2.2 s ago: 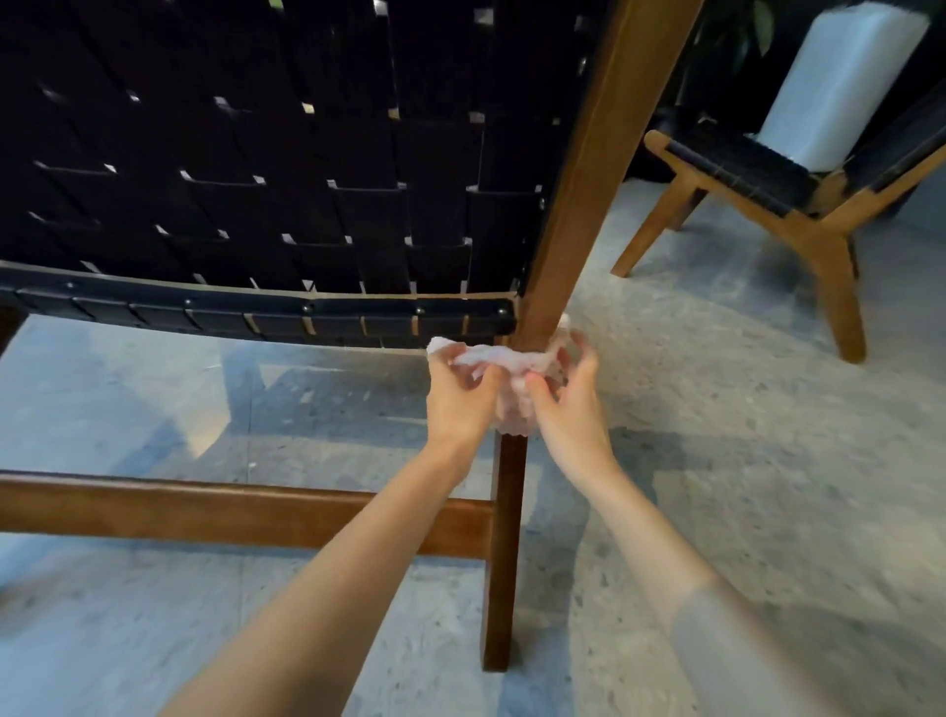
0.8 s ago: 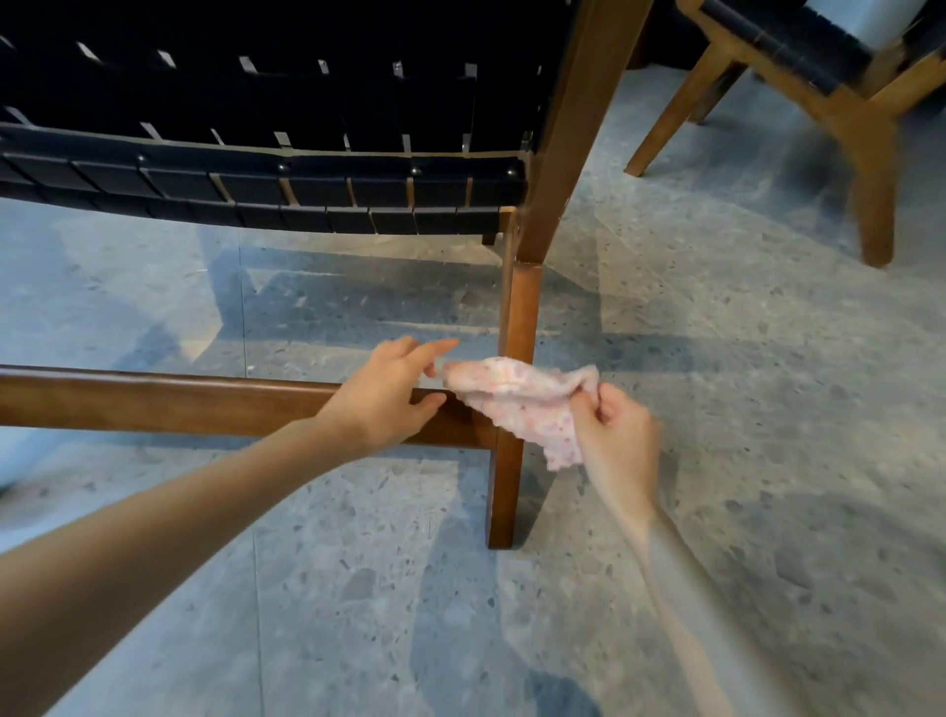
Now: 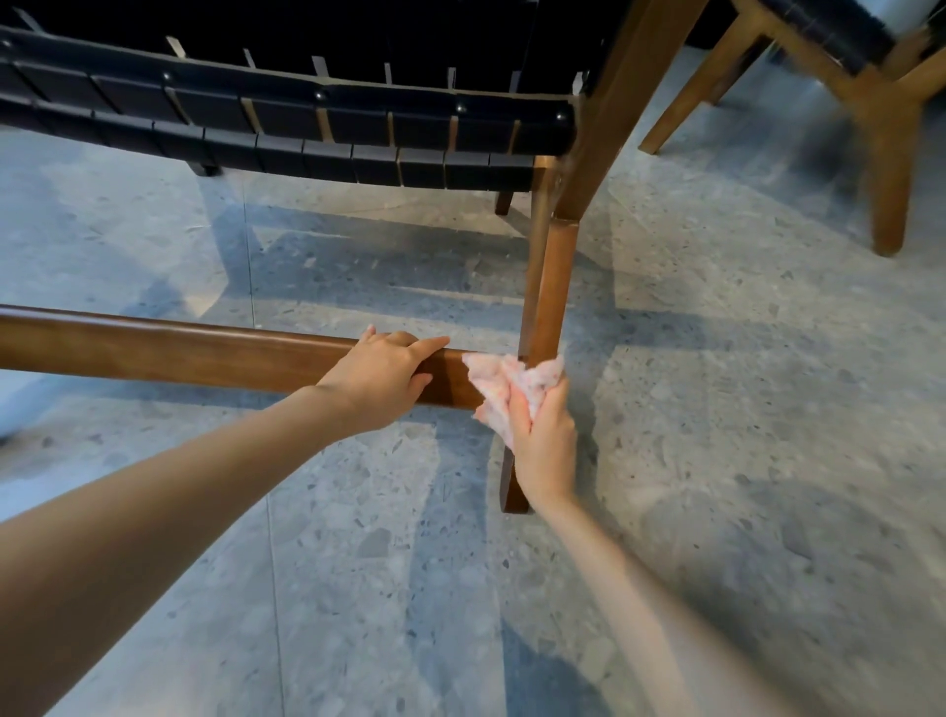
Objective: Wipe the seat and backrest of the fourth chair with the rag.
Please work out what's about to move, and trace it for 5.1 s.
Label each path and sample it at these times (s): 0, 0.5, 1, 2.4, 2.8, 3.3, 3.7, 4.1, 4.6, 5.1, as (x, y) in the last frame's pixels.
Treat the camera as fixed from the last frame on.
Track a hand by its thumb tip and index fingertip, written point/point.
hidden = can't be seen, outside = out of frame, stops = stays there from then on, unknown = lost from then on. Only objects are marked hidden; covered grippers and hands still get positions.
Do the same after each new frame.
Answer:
pink patterned rag: (511, 387) (508, 444) (517, 487) outside outside outside outside outside outside (42, 331)
left hand: (429, 368)/(446, 327) (426, 378)/(444, 327) (438, 380)/(447, 329) outside outside outside outside outside outside outside
right hand: (513, 385)/(550, 364) (506, 419)/(540, 375) (528, 450)/(531, 443) outside outside outside outside outside outside (70, 288)/(57, 249)

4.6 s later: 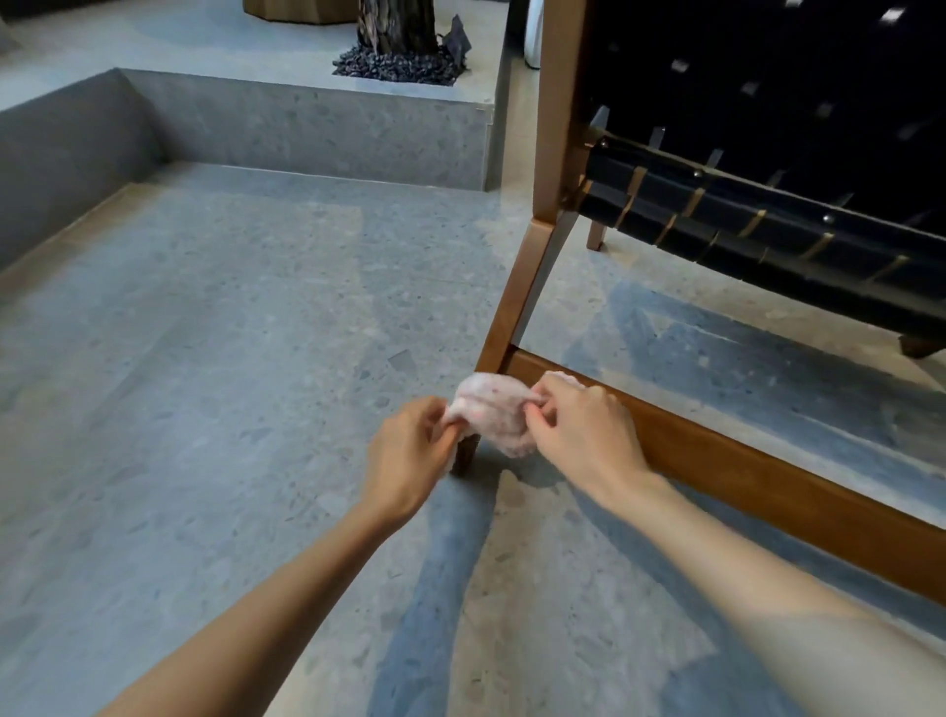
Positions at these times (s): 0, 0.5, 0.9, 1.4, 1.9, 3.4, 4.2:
pink patterned rag: (497, 408) (606, 407) (594, 401) (749, 471) outside (724, 457) outside
left hand: (462, 419)/(451, 430) (508, 365)/(541, 306) (518, 381)/(560, 339) (682, 455)/(679, 420) outside/(922, 518) (684, 448)/(636, 412) outside
right hand: (525, 394)/(531, 396) (649, 382)/(641, 343) (574, 395)/(572, 366) (739, 468)/(724, 433) outside (704, 468)/(696, 402) outside

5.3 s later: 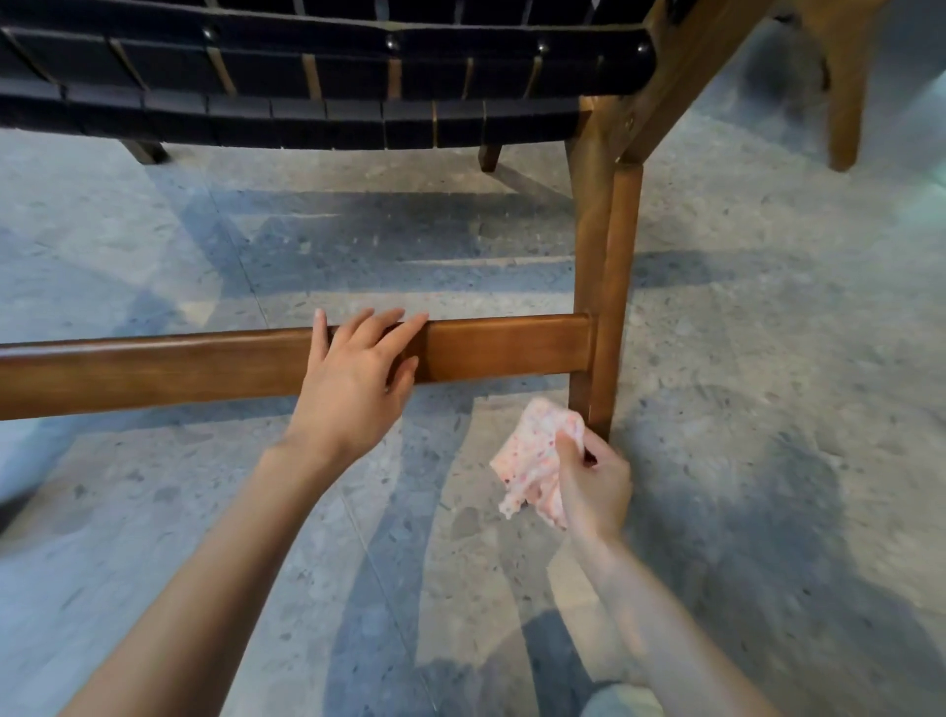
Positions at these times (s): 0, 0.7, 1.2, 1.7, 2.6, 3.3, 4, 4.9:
pink patterned rag: (538, 460) (525, 383) (452, 385) (521, 383) (199, 407) outside (433, 379) (591, 16)
left hand: (410, 360)/(419, 310) (400, 371)/(413, 319) (377, 373)/(402, 322) (303, 363)/(326, 315) (183, 413)/(184, 408) outside (413, 382)/(428, 380) (507, 75)/(491, 82)
right hand: (562, 436)/(561, 425) (566, 380)/(549, 365) (481, 373)/(471, 367) (542, 365)/(538, 364) (210, 402)/(204, 393) outside/(13, 419) (458, 370)/(452, 375) outside

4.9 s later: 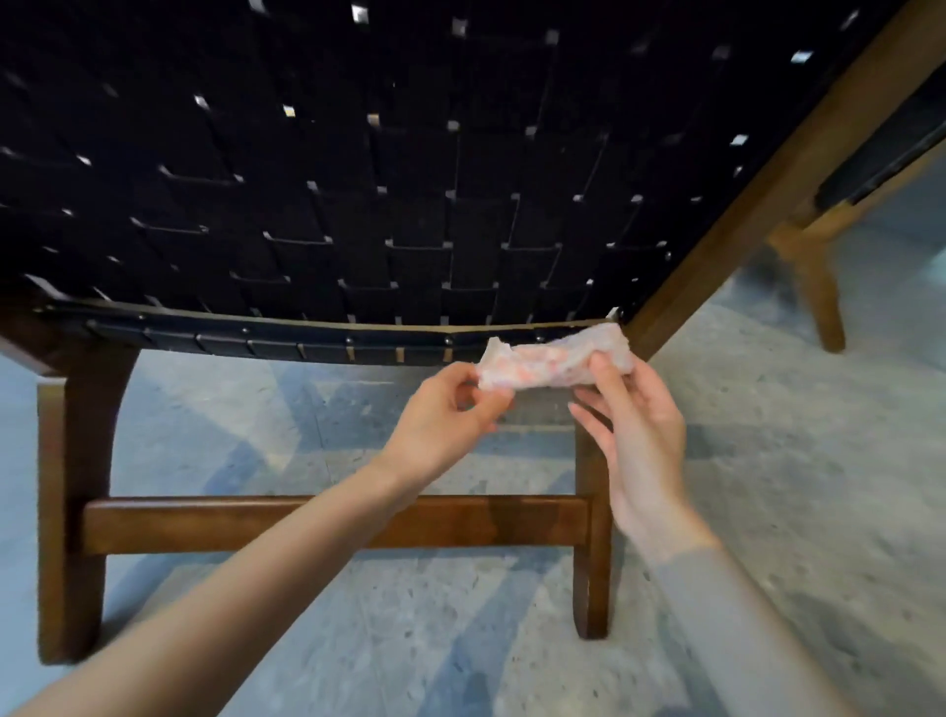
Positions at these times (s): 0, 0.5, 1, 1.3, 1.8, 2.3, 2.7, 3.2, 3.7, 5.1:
pink patterned rag: (556, 359) (573, 327) (619, 238) outside (769, 15) (584, 311) outside (558, 164) (538, 152) outside
left hand: (509, 385)/(503, 377) (472, 337)/(478, 296) (459, 239)/(521, 179) (502, 77)/outside (501, 99)/outside (420, 171)/(501, 21) (436, 104)/outside (412, 110)/outside (361, 52)/outside (167, 24)/outside
right hand: (598, 356)/(600, 341) (557, 354)/(550, 326) (624, 250)/(607, 216) outside (757, 48)/(758, 48) (578, 346)/(564, 314) outside (558, 182)/(544, 137) (559, 166)/(548, 112) outside

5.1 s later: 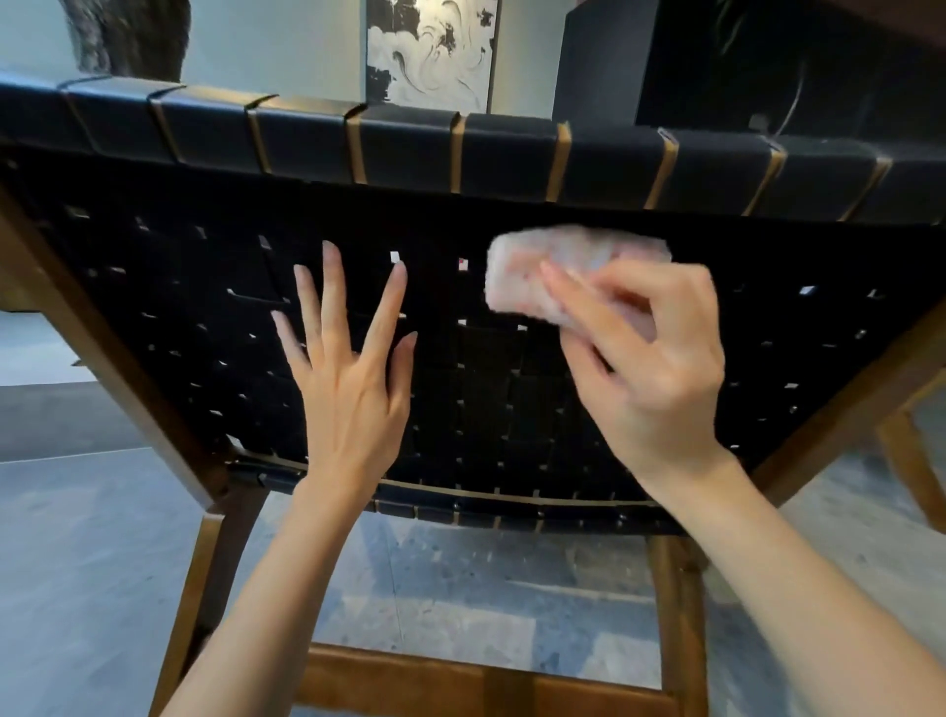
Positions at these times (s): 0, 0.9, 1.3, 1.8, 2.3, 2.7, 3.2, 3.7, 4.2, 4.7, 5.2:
pink patterned rag: (569, 276) (479, 488) (433, 263) (416, 359) (407, 456) (276, 238) (332, 405) (240, 387) (159, 253) (277, 457) (63, 193)
left hand: (406, 328)/(387, 260) (363, 355)/(354, 281) (326, 354)/(296, 279) (290, 387)/(287, 284) (262, 406)/(268, 292) (247, 407)/(248, 290) (167, 376)/(136, 275) (92, 325)/outside (80, 304)/outside (32, 356)/(12, 252) (2, 377)/outside
right hand: (592, 290)/(573, 253) (502, 518)/(460, 483) (446, 279)/(409, 234) (429, 372)/(392, 341) (424, 467)/(386, 442) (306, 247)/(260, 215) (358, 404)/(318, 391) (279, 383)/(226, 365) (203, 269)/(151, 220) (308, 494)/(259, 451) (75, 222)/(73, 187)

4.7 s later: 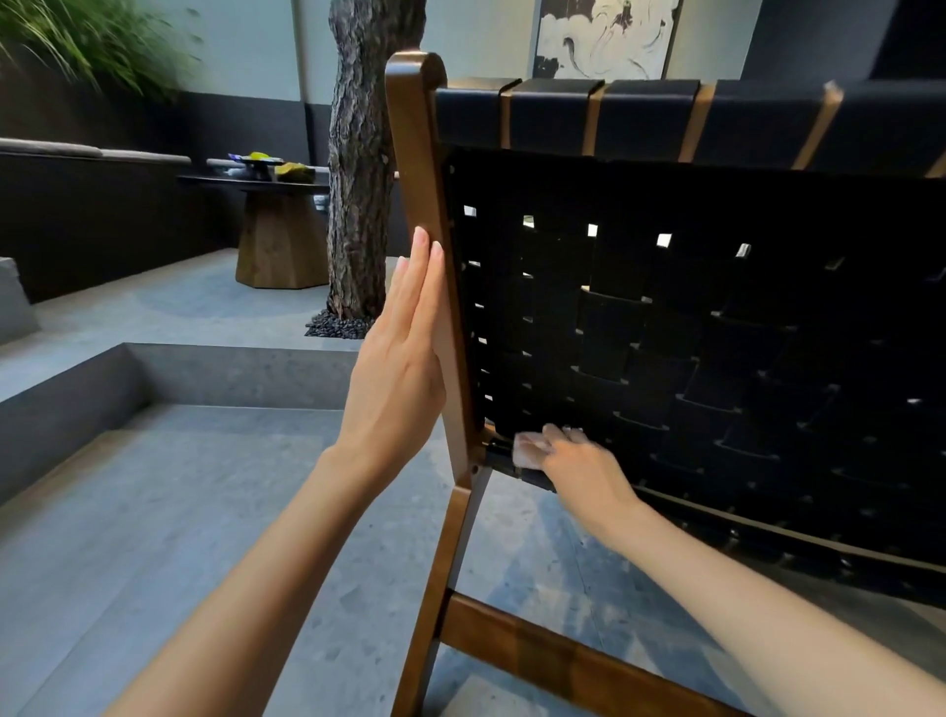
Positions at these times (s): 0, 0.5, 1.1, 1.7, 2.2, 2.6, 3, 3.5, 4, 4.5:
pink patterned rag: (538, 448) (475, 195) (495, 424) (564, 464) (881, 561) outside outside outside outside outside
left hand: (411, 338)/(426, 248) (390, 354)/(420, 252) (430, 404)/(436, 318) (503, 479)/(509, 401) (751, 572)/(788, 514) (926, 621)/outside (916, 592)/(927, 574) (926, 594)/(941, 573) (920, 608)/outside (813, 668)/(859, 621)
right hand: (566, 489)/(523, 440) (480, 222)/(481, 190) (507, 443)/(488, 413) (585, 487)/(557, 443) outside/(877, 561) outside outside outside outside outside

